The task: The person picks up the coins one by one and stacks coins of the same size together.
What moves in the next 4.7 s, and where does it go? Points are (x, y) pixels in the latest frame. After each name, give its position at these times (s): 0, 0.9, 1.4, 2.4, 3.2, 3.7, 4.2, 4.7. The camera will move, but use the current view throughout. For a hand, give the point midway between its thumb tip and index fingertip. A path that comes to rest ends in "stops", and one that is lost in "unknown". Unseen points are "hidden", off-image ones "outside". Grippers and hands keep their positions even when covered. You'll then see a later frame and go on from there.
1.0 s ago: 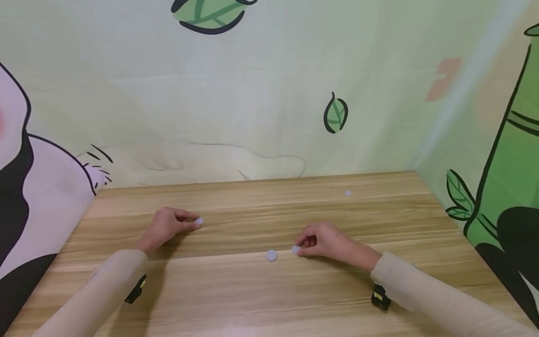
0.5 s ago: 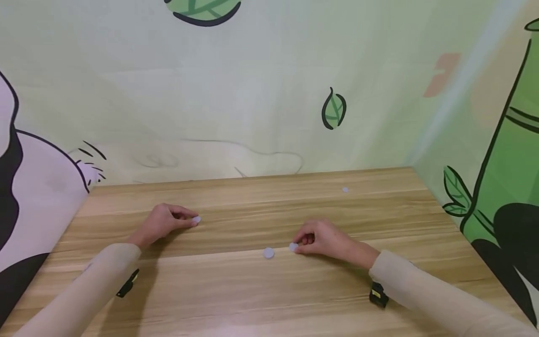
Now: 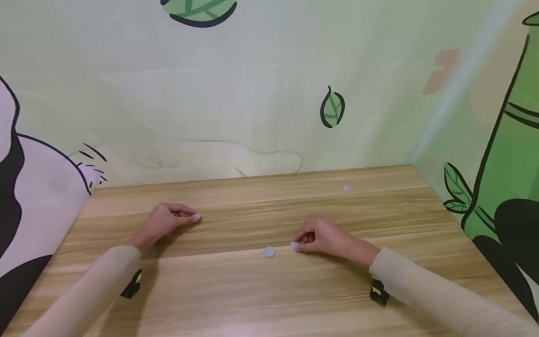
medium silver coin: (196, 217) (222, 221) (257, 231) (274, 236) (283, 240) (288, 242) (291, 245) (293, 245)
left hand: (201, 212) (224, 218) (255, 229) (272, 235) (280, 235) (284, 236) (287, 241) (289, 242)

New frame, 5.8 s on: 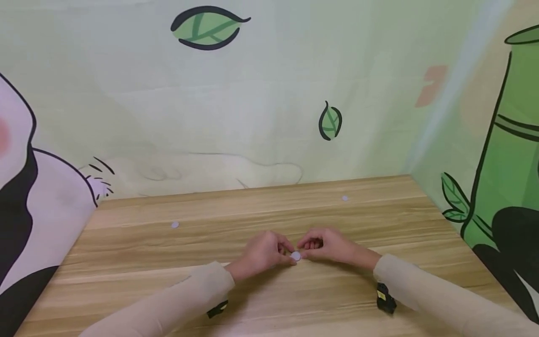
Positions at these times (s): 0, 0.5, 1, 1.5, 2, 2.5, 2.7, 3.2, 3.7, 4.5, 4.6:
small silver coin: (345, 198) (345, 198) (345, 199) (345, 199) (344, 198) (345, 198) (344, 198) (342, 198) (342, 203) (338, 211) (337, 214)
right hand: (295, 243) (338, 192) (337, 194) (336, 196) (336, 196) (336, 195) (336, 196) (335, 195) (334, 200) (330, 208) (329, 210)

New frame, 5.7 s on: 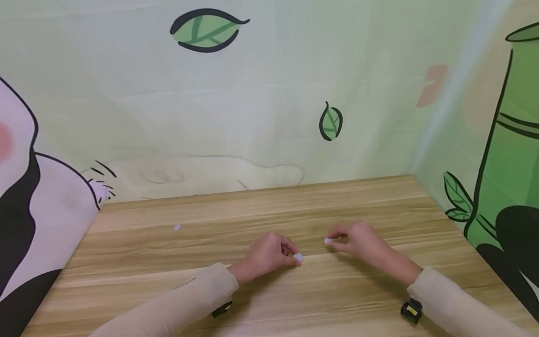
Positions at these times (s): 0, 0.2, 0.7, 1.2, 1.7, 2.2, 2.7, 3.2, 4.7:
small silver coin: (328, 241) (325, 249) (319, 254) stops
left hand: (294, 252) (294, 252) (294, 252) (294, 252) (294, 253) (238, 217) (182, 215) (180, 221) (185, 223)
right hand: (320, 236) (317, 243) (313, 247) stops

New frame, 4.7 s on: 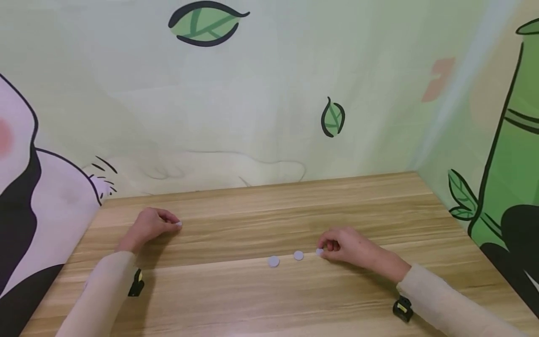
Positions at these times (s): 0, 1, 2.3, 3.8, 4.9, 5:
small silver coin: (179, 224) (195, 224) (214, 227) (297, 241) (317, 249) (318, 250)
left hand: (185, 220) (199, 219) (216, 223) (293, 236) (312, 244) (313, 245)

